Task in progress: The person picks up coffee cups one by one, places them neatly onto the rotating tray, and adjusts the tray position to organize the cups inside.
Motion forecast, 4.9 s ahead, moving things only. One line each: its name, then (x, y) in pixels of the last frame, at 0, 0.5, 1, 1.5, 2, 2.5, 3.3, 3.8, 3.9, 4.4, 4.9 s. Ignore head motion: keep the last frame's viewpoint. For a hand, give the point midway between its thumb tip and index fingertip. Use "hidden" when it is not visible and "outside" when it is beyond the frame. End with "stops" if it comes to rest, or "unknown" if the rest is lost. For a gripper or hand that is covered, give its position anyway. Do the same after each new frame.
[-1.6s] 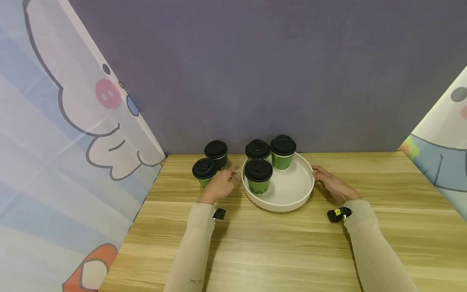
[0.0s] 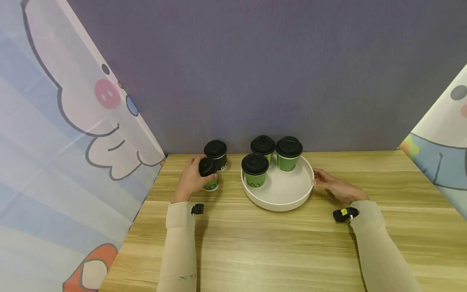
green coffee cup with black lid: (209, 174) (209, 175) (214, 173) (221, 171) (227, 169) (231, 170) (240, 171) (246, 172) (246, 171) (251, 173) (254, 176)
left hand: (208, 166) (208, 166) (214, 164) (222, 162) (227, 160) (233, 162) (243, 165) (249, 166) (249, 166) (254, 169) (258, 171)

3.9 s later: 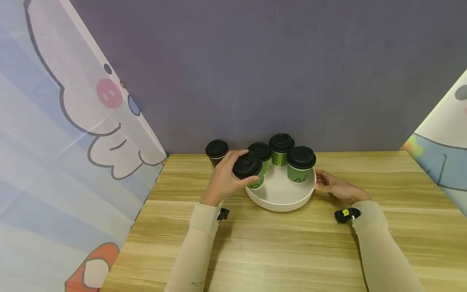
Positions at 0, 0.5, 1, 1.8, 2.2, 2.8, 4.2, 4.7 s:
left hand: (253, 166) (258, 169) (262, 172) (249, 160) (220, 154) (219, 157) (215, 162) (216, 162)

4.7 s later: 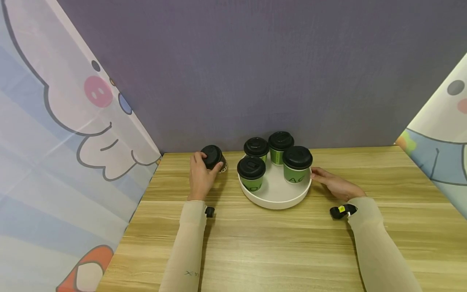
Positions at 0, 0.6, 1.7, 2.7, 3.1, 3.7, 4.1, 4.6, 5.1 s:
green coffee cup with black lid: (251, 173) (250, 171) (249, 167) (249, 165) (250, 164) (251, 162) (250, 160) stops
black coffee cup with black lid: (214, 158) (215, 161) (219, 165) (226, 170) (230, 171) (241, 172) (249, 173) (256, 175) (263, 177)
left hand: (211, 161) (211, 154) (217, 158) (226, 163) (231, 165) (242, 167) (251, 169) (259, 171) (265, 174)

